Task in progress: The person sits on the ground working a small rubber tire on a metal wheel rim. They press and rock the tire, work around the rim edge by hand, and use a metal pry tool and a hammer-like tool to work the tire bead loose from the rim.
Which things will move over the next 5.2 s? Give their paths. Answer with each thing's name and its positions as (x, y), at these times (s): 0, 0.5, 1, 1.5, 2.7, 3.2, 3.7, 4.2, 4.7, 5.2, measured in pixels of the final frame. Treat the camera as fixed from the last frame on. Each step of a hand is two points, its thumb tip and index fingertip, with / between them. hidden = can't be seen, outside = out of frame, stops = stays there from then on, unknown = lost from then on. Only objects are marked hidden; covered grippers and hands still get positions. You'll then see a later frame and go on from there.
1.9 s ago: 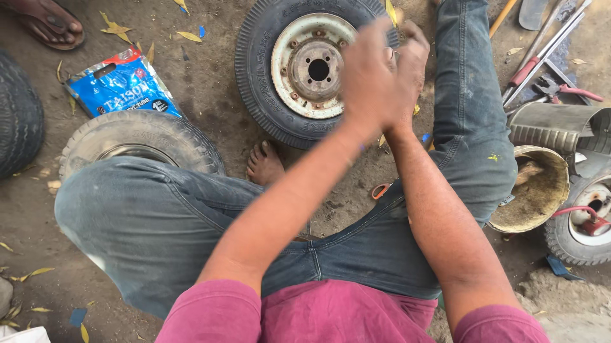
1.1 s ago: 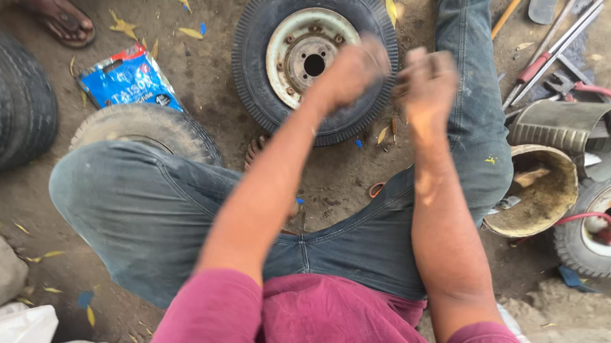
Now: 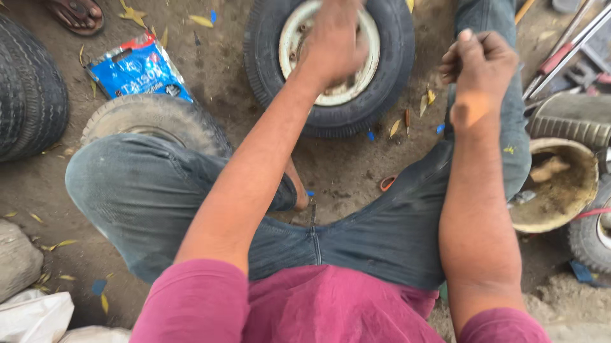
metal T-handle socket wrench: hidden hidden hidden (404, 58) (358, 36) (376, 30) (384, 45) (390, 71) (383, 64) (387, 79)
left hand: (362, 33)/(356, 2) (408, 55)/(396, 42) (370, 53)/(385, 17) (391, 59)/(404, 46) (360, 26)/(358, 10) (374, 63)/(362, 53) (385, 67)/(367, 76) (379, 86)/(377, 82) (378, 90)/(377, 88) (389, 84)/(379, 79)
right hand: (458, 35)/(451, 52) (451, 34)/(448, 49) (453, 34)/(449, 48) (450, 35)/(447, 48) (442, 32)/(442, 43) (401, 45)/(402, 45) (445, 22)/(480, 4) (401, 68)/(406, 62) (370, 73)/(377, 56) (388, 88)/(408, 70)

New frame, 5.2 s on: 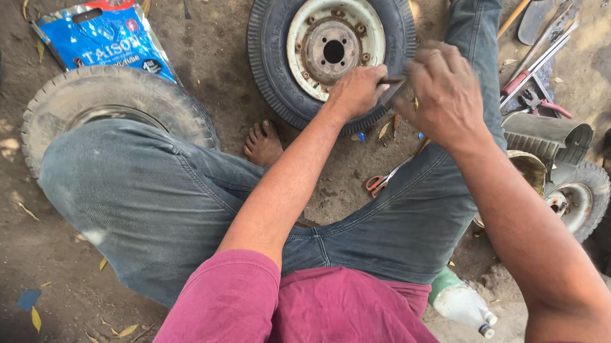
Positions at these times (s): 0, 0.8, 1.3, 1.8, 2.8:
metal T-handle socket wrench: (391, 84) (409, 75) (405, 75) (387, 62) (389, 74)
right hand: (399, 93)/(420, 78) (428, 84)/(434, 56) (416, 76)/(437, 58) (388, 65)/(410, 67) (422, 70)/(407, 38)

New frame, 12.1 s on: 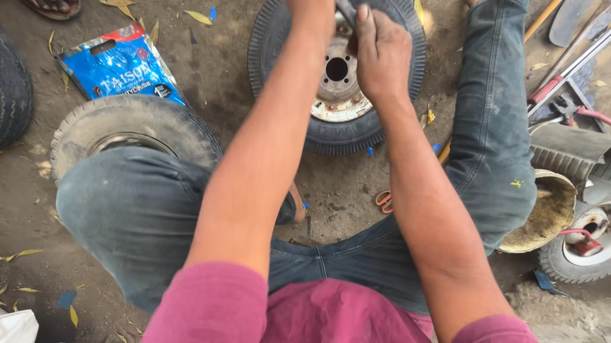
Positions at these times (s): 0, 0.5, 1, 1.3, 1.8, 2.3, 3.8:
metal T-handle socket wrench: (347, 13) (341, 26) (320, 32) (320, 32) (314, 13) (326, 35) (395, 49)
right hand: (364, 9)/(357, 36) (356, 44)/(353, 7) (321, 16)/(335, 4) (307, 48)/(341, 25) (299, 18)/(302, 12) outside (398, 67)/(402, 63)

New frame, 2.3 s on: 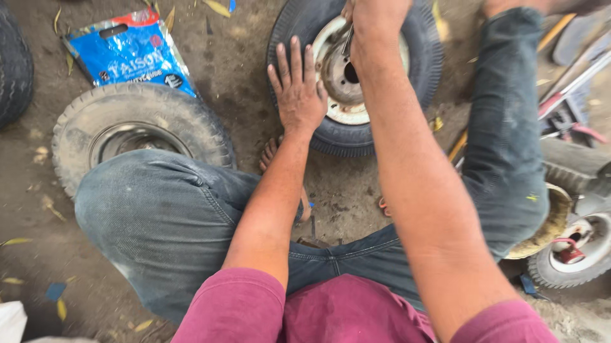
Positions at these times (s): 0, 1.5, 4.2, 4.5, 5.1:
metal T-handle socket wrench: (348, 38) (416, 58) (366, 24) (434, 35) (424, 41)
left hand: (320, 83)/(307, 44) (428, 27)/(416, 26) outside (424, 46)/(433, 28) (428, 53)/(437, 40)
right hand: outside (422, 76)/(425, 72) (458, 94)/(464, 85) (459, 72)/(481, 51) (419, 68)/(435, 62)

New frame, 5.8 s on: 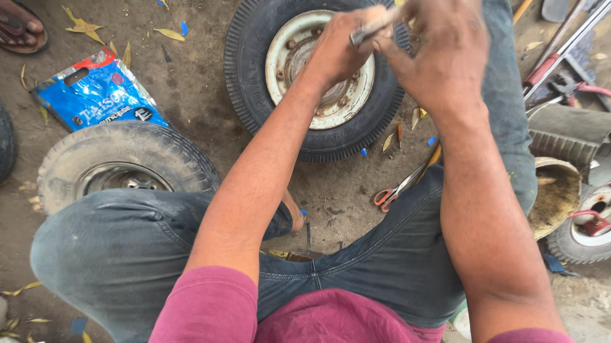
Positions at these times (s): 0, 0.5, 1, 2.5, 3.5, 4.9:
metal T-handle socket wrench: (377, 26) (381, 28) (376, 29) (314, 58) (304, 60) hidden
left hand: (382, 40)/(385, 29) (381, 43)/(382, 36) (377, 54)/(376, 45) (319, 83)/(317, 65) (311, 69)/(300, 51) (277, 61)/outside
right hand: (381, 49)/(403, 26) (394, 36)/(420, 31) (366, 25)/(381, 26) (317, 73)/(329, 57) (329, 81)/(308, 75) (333, 151)/(339, 138)

